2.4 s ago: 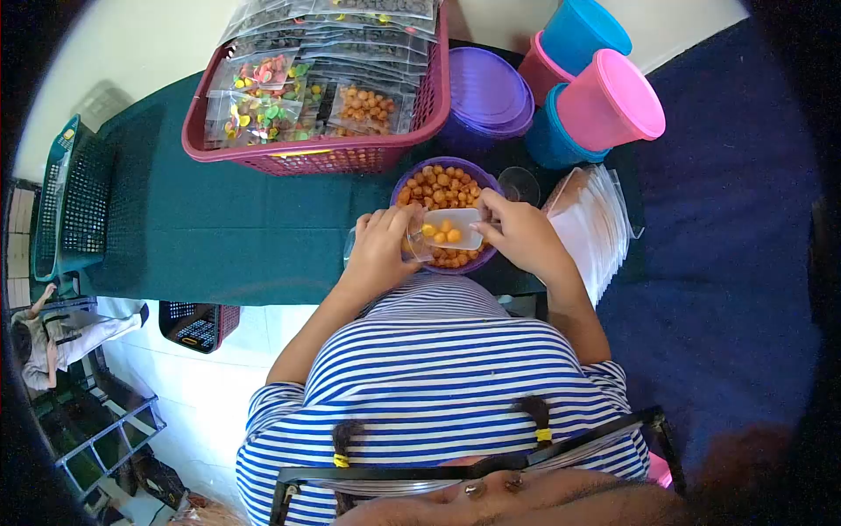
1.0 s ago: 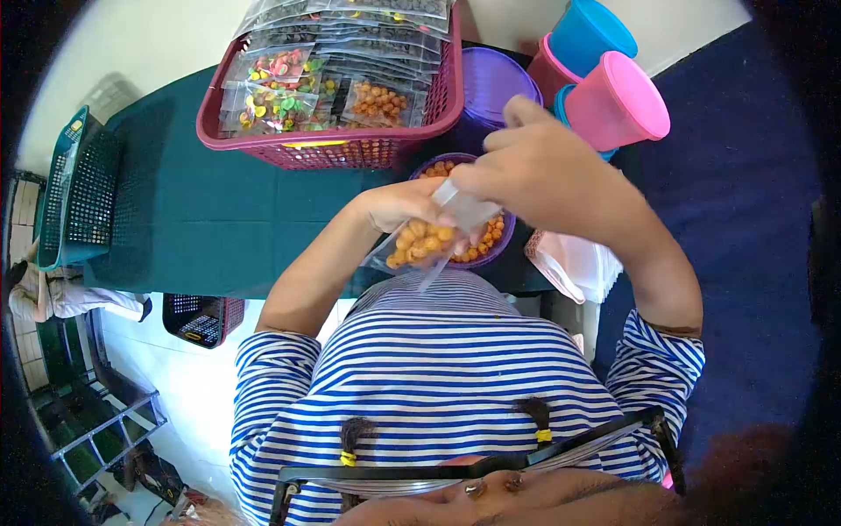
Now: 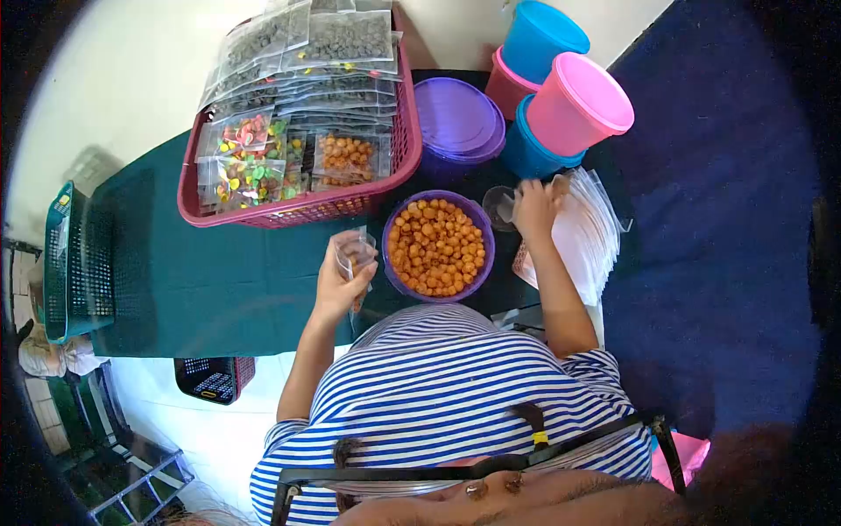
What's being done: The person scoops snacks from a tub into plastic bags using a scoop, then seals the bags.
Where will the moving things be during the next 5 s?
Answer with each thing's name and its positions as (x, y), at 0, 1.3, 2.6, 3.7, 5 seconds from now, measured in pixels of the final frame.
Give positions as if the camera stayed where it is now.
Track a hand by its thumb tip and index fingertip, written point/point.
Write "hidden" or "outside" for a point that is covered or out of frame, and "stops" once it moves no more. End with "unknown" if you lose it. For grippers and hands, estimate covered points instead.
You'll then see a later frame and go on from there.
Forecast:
round purple tub lid: (455, 116) (436, 241) stops
clear plastic bag of orange snacks: (356, 260) (357, 263) (408, 292) (415, 299) (412, 298)
left hand: (376, 265)/(357, 235) (381, 270)/(351, 239) (387, 283)/(383, 280) (419, 294)/(409, 288) (411, 286)/(409, 281)
right hand: (519, 194)/(522, 189) (448, 300)/(444, 292) (431, 274)/(428, 271) (421, 294)/(425, 282) (416, 289)/(420, 279)

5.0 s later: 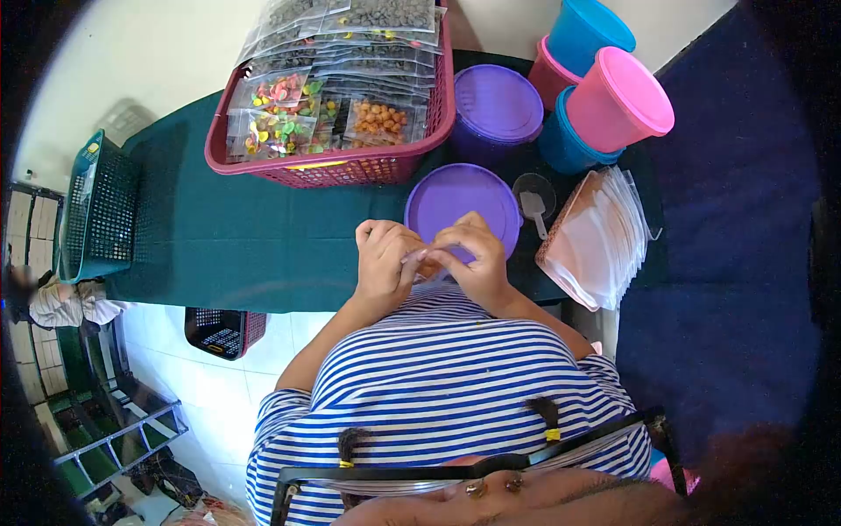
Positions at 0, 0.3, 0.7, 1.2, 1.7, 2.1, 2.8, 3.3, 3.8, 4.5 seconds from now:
clear plastic bag of orange snacks: (426, 266) (426, 260) (420, 260) (437, 247) (385, 83) (376, 102) (375, 121) (368, 119) (378, 120) (378, 120)
left hand: (426, 252)/(424, 247) (409, 246)/(410, 243) (402, 243)/(399, 241) (422, 270)/(417, 249) (351, 79)/(332, 67) (359, 99)/(345, 86) (342, 149)/(354, 134) (346, 143)/(352, 136) (333, 154)/(337, 149) (343, 142)/(343, 142)
right hand: (430, 257)/(436, 246) (443, 247)/(448, 241) (448, 242)/(451, 238) (469, 225)/(467, 211) (435, 78)/(435, 59) (409, 77)/(403, 61) (400, 122)/(400, 126) (385, 127)/(388, 128) (376, 148)/(380, 150) (392, 141)/(389, 144)

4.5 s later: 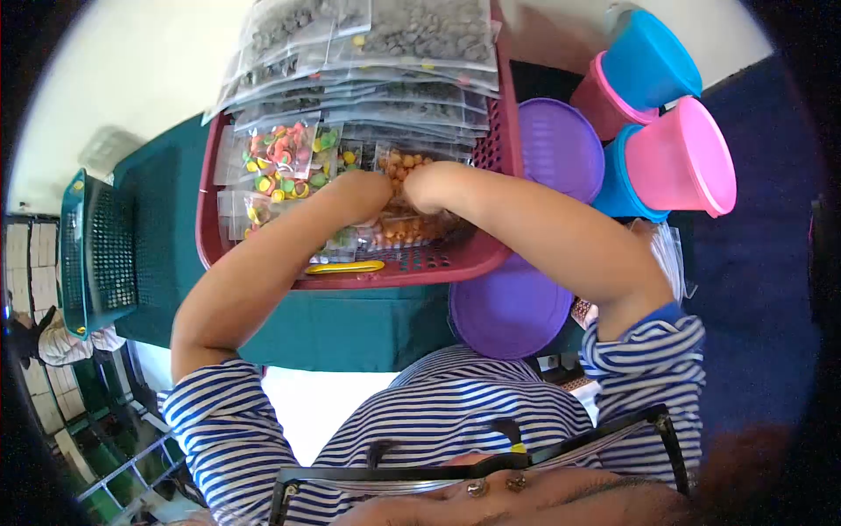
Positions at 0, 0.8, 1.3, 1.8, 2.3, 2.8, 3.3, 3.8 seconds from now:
clear plastic zip bag: hidden hidden hidden hidden (546, 355) (483, 314) (459, 316) (458, 324)
clear plastic zip bag: hidden hidden hidden hidden (563, 353) (627, 323) (622, 314) (621, 312)
left hand: (371, 211)/(371, 208) (586, 514)/(589, 522) (535, 458)/(542, 460) (462, 393)/(470, 384) (518, 376)/(519, 361) (452, 331)/(457, 330) (434, 341)/(437, 332) (433, 343)/(431, 342)
right hand: (431, 205)/(426, 205) (632, 326)/(641, 326) (605, 335)/(606, 332) (618, 332)/(622, 333) (595, 349)/(584, 353) (644, 341)/(637, 339) (620, 331)/(620, 328) (603, 337)/(605, 334)

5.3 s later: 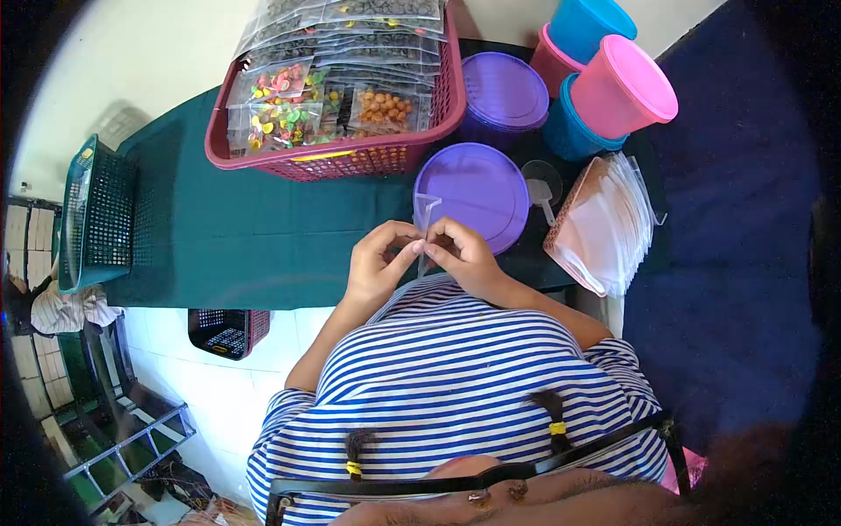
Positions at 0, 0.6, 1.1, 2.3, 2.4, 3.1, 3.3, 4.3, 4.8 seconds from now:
translucent white plastic scoop: (540, 195) (540, 195) (540, 195) (540, 195) (540, 195) (540, 195) (540, 195) (567, 184) (522, 186)
clear plastic zip bag: (424, 226) (427, 227) (424, 219) (419, 214) (420, 214) (421, 246) (389, 239) (409, 237) (420, 241)
left hand: (420, 244)/(418, 237) (422, 252)/(423, 243) (423, 251)/(424, 248) (401, 244)/(388, 252) (401, 249)/(394, 233) (427, 254)/(422, 224) (406, 249)/(393, 218) (418, 254)/(404, 217) (432, 256)/(414, 213)
right hand: (424, 249)/(428, 245) (427, 255)/(431, 248) (423, 263)/(432, 250) (437, 243)/(438, 237) (443, 236)/(443, 224) (463, 233)/(472, 217) (562, 205)/(575, 202) (565, 209)/(571, 207) (524, 226)/(526, 225)

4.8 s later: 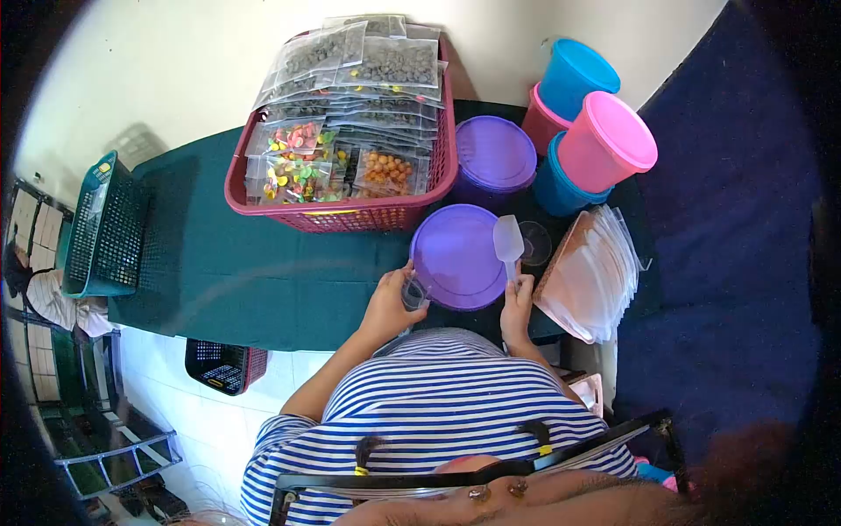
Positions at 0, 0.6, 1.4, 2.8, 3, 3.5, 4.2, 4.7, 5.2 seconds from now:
translucent white plastic scoop: (509, 243) (543, 194) (538, 146) (466, 260) (457, 267) (439, 284) (444, 282) stops
round purple tub lid: (463, 256) (489, 238) (436, 189) stops
clear plastic zip bag: (414, 293) (409, 298) (388, 290) (393, 289) (401, 287) (403, 300) (409, 299) stops
left hand: (424, 307)/(409, 267) (422, 313)/(410, 276) (401, 303)/(385, 270) (407, 301)/(387, 262) (412, 303)/(397, 263) (414, 316)/(406, 269) (418, 316)/(410, 269) stops
right hand: (510, 280)/(512, 279) (545, 231)/(550, 233) (551, 187)/(553, 188) (485, 256)/(490, 258) (480, 261)/(487, 264) (460, 272)/(469, 272) (465, 269)/(476, 267) stops

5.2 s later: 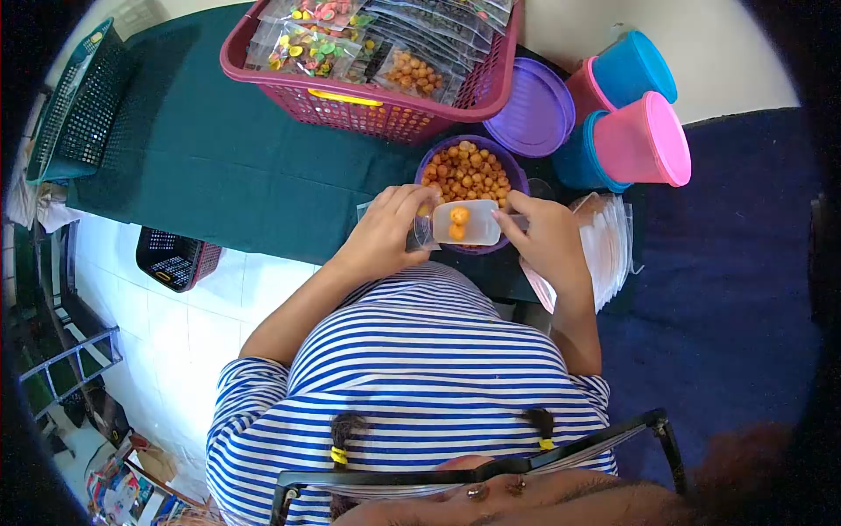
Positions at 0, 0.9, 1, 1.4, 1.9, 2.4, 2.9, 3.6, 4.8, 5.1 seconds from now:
translucent white plastic scoop: (469, 222) (473, 209) (469, 203) (507, 167) (507, 187) (475, 190) (496, 184) (488, 191) (493, 202) (474, 215)
clear plastic zip bag: (420, 227) (430, 226) (435, 222) (422, 220) (421, 227) (414, 244) (417, 243) (416, 245) (413, 251) (417, 255)
left hand: (423, 250)/(433, 189) (435, 250)/(444, 186) (447, 244)/(449, 182) (437, 241)/(488, 185) (444, 243)/(500, 179) (448, 250)/(504, 199) (441, 249)/(507, 200) (447, 254)/(506, 207) (438, 257)/(506, 205) (448, 259)/(501, 212)
right hand: (496, 215)/(509, 215) (498, 195)/(514, 192) (493, 193)/(505, 187) (553, 179)/(573, 162) (551, 208)/(573, 179) (524, 196)/(525, 181) (539, 190)/(565, 161) (537, 196)/(548, 174) (544, 202)/(560, 168) (508, 212)/(509, 193)

